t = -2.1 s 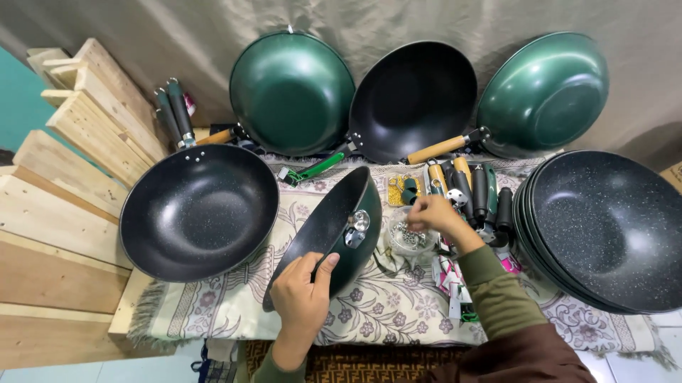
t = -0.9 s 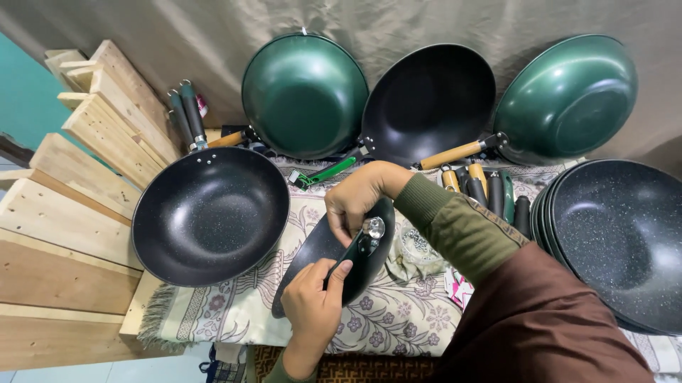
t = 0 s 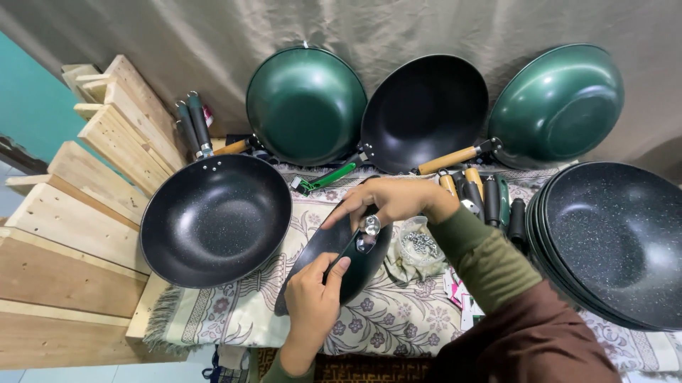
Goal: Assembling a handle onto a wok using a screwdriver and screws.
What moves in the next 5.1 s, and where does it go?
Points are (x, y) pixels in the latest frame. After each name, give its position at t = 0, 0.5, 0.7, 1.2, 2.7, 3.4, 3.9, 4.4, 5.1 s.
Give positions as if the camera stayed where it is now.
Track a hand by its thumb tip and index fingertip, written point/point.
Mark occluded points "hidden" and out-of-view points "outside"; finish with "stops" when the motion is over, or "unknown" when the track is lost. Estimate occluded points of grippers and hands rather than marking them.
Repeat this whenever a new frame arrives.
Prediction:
green wok with black speckled interior and metal bracket: (336, 253) (342, 248) (344, 245) (346, 238) (341, 242) (343, 240) (340, 239) stops
left hand: (344, 260)/(341, 265) (358, 262)/(363, 250) (361, 263)/(367, 251) (357, 265)/(363, 252) (355, 268)/(360, 257) (357, 268)/(363, 257) stops
right hand: (386, 227)/(330, 227) (405, 229)/(341, 216) (391, 232)/(347, 203) (427, 236)/(420, 232) (422, 239)/(416, 244) (416, 240)/(418, 240) (378, 253)/(382, 249) (371, 254)/(376, 253) (374, 257)/(375, 251)

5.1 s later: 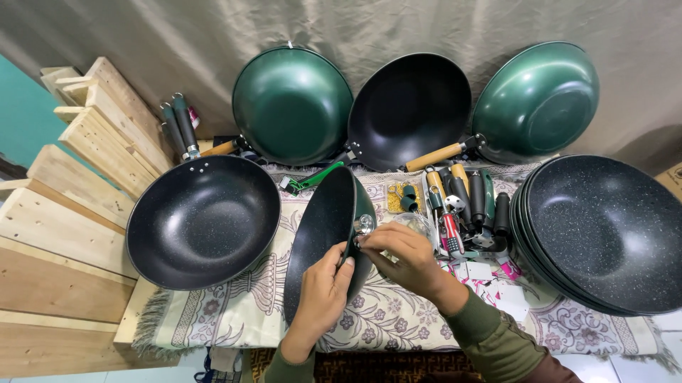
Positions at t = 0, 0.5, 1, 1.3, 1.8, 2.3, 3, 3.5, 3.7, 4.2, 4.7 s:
right hand: (364, 252)/(365, 246) (362, 251)/(361, 245) (358, 249)/(362, 241) (361, 250)/(358, 244) (359, 252)/(365, 236) (388, 255)/(368, 254) (356, 249)/(359, 243) (360, 247)/(357, 240) (356, 245)/(359, 239) (366, 246)/(358, 243) (362, 246)/(355, 245)

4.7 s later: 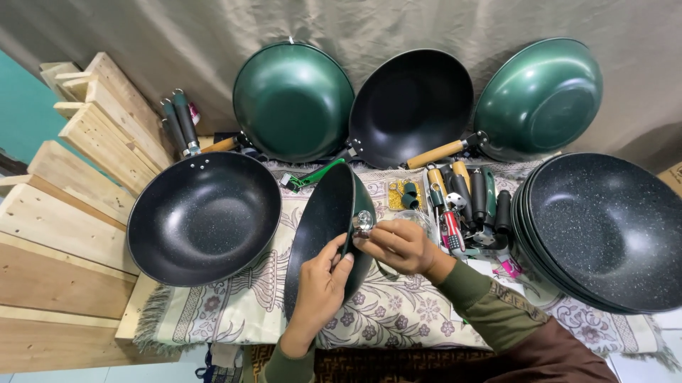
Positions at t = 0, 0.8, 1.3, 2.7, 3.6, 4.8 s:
green wok with black speckled interior and metal bracket: (328, 234) (329, 234) (330, 232) (330, 239) (324, 242) (366, 262)
clear plastic tub of screws: (419, 221) (419, 221) (419, 221) (419, 221) (382, 216) (363, 175)
left hand: (348, 259)/(351, 237) (348, 257)/(354, 240) (349, 253)/(353, 236) (344, 252)/(344, 235) (349, 261)/(351, 243) (435, 247)/(426, 222)
right hand: (364, 241)/(357, 241) (361, 241)/(361, 235) (360, 237)/(359, 230) (424, 223)/(430, 212) (384, 204)/(382, 192) (433, 262)/(424, 223)

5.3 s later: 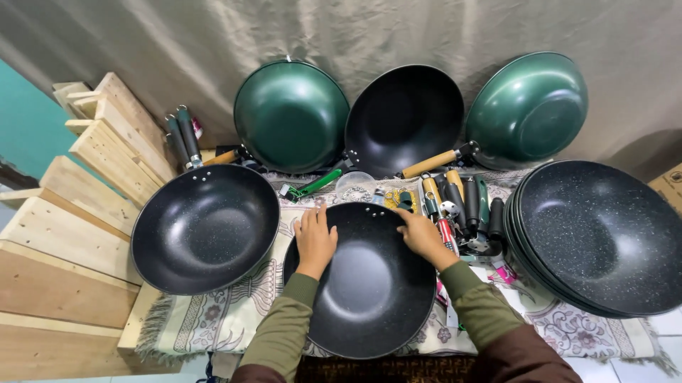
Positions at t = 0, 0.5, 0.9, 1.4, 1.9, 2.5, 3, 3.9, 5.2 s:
screwdriver with stars-and-stripes handle: (444, 231) (444, 231) (444, 231) (446, 230) (448, 230) (374, 222) (357, 242) stops
left hand: (334, 229)/(324, 205) (303, 233)/(305, 215) (305, 235)/(306, 218) (327, 233)/(316, 215) (447, 240)/(444, 225) (327, 232)/(314, 212) (354, 233)/(353, 232) (353, 237)/(353, 240) (358, 245)/(356, 247)
right hand: (400, 230)/(395, 211) (380, 213)/(381, 198) (408, 234)/(401, 205) (410, 215)/(412, 203) (443, 240)/(452, 234) (372, 227)/(371, 228) (354, 245)/(353, 244) (353, 241)/(348, 248) (354, 256)/(357, 255)

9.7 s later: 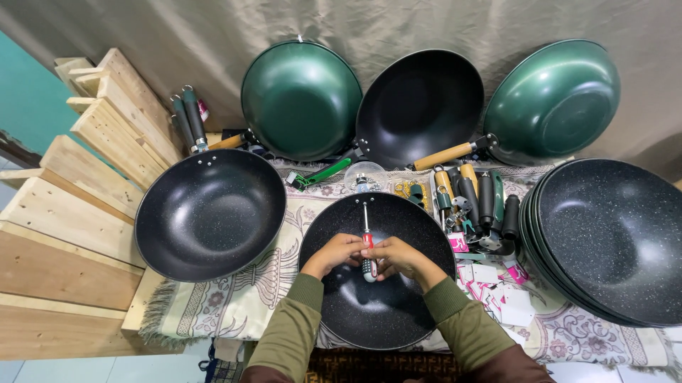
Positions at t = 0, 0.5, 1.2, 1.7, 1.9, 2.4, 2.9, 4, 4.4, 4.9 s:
right hand: (363, 253)/(367, 261) (365, 250)/(366, 258) (367, 256)/(375, 254) (365, 256)/(376, 255) (365, 253)/(370, 255) (368, 257)/(373, 258) (369, 260)/(374, 259) (365, 259)/(370, 252) (367, 259)/(376, 247) (366, 259)/(367, 245)

